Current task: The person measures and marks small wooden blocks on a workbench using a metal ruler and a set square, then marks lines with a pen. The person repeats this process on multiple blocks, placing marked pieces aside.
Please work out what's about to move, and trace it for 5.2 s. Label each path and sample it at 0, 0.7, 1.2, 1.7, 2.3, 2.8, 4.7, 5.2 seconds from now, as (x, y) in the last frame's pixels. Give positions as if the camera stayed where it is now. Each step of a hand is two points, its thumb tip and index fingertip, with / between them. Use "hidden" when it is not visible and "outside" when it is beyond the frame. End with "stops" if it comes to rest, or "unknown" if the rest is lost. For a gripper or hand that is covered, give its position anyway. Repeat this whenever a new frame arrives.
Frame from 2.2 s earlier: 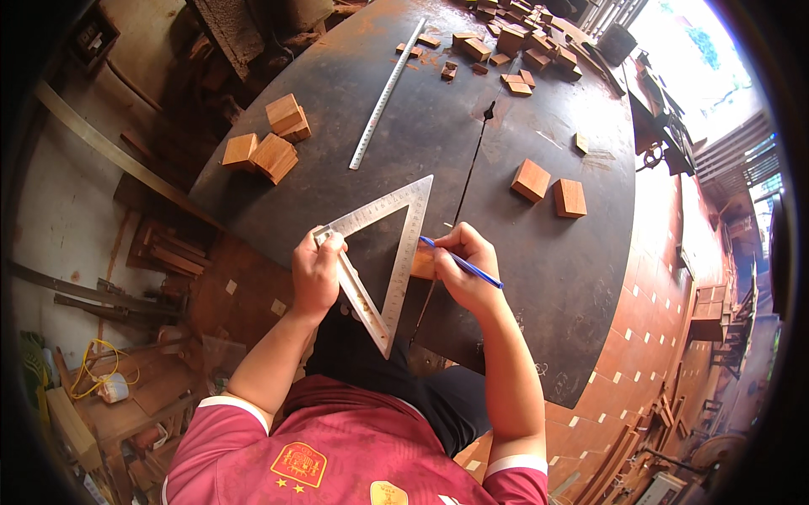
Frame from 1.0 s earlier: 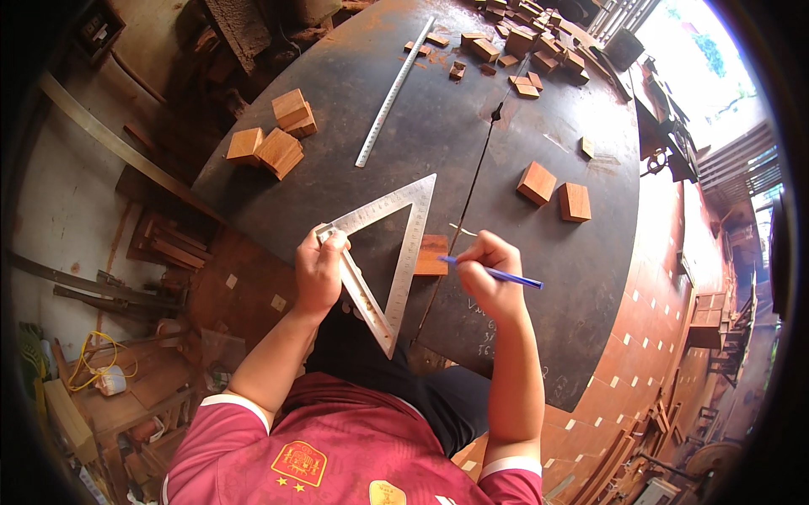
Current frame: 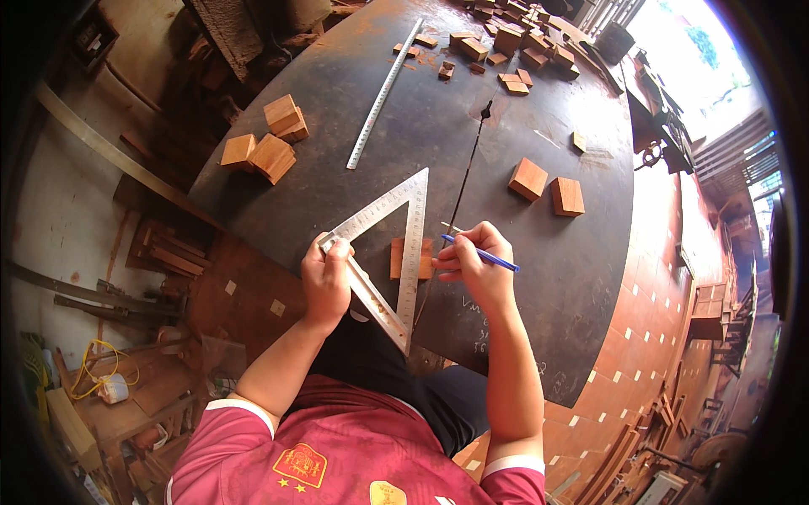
metal triangular set square: (411, 258) (408, 259) (409, 259) (393, 257) (356, 236) stops
blue pen: (482, 254) (472, 252) (469, 253) (486, 254) (447, 258) (475, 255) (510, 241) (531, 191)
small wooden block: (412, 259) (409, 260) (409, 260) (409, 260) (409, 259) (421, 263) (244, 131) (246, 127)
left hand: (336, 241)/(347, 256) (333, 246)/(343, 261) (335, 245)/(344, 261) (314, 235)/(324, 248) (301, 200)/(288, 210) (396, 300)/(381, 247) (248, 142)/(239, 122) (261, 277)/(249, 251)
right hand: (457, 235)/(457, 241) (442, 247)/(439, 245) (442, 248)/(436, 246) (455, 252)/(450, 252) (420, 282)/(428, 237) (441, 266)/(438, 237) (493, 221)/(507, 214) (507, 178)/(544, 180)

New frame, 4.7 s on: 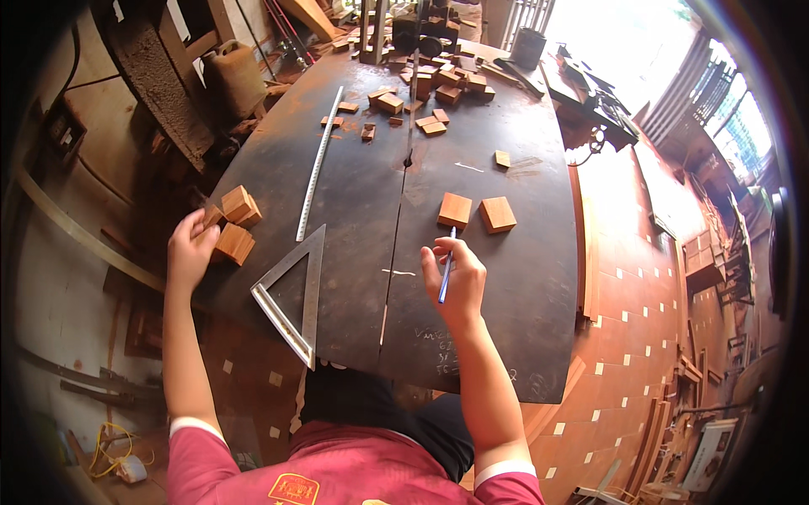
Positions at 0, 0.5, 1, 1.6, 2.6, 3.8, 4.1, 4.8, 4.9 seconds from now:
blue pen: (447, 265) (463, 215) (421, 240) (377, 299) (386, 304) (389, 297) (387, 302) stops
small wooden block: (455, 211) (454, 203) (400, 231) (359, 303) (361, 297) (365, 301) (363, 306) stops
long metal ruler: (317, 162) (317, 162) (317, 162) (317, 162) (320, 150) (350, 212) stops
left hand: (214, 228)/(204, 211) (246, 341)/(232, 321) (259, 351)/(248, 331) (258, 337)/(247, 317) (305, 224)/(292, 209) (337, 312)/(338, 306) stops
right hand: (427, 252)/(438, 243) (438, 210)/(473, 201) (404, 251)/(419, 219) (371, 321)/(361, 289) (374, 316)/(368, 292) (378, 320)/(373, 284) (376, 326)/(372, 291) (376, 331)/(370, 296) (375, 333)/(370, 297)

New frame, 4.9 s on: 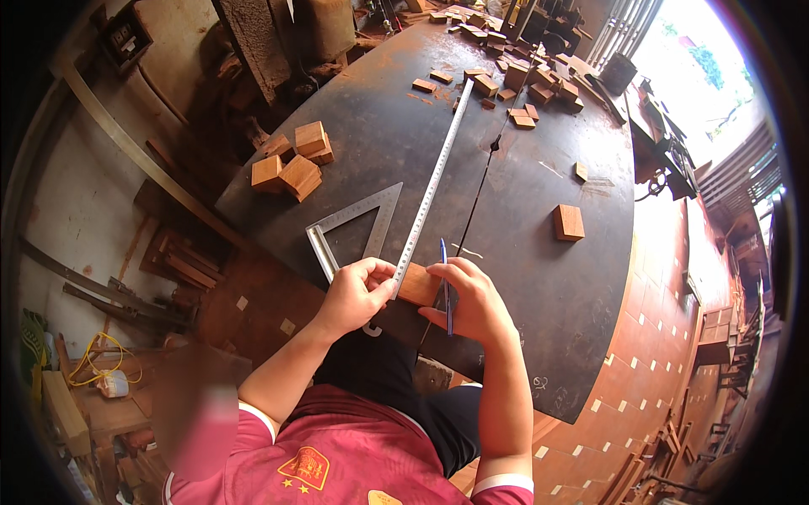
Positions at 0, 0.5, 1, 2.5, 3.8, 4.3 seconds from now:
blue pen: (446, 285) (469, 290) (452, 296) (444, 302) (453, 295) (454, 295)
right hand: (426, 310)/(433, 272) (446, 278)/(442, 271) (425, 287)/(430, 287) (418, 295)/(428, 298) (427, 282)/(436, 286) (428, 280)/(437, 287)

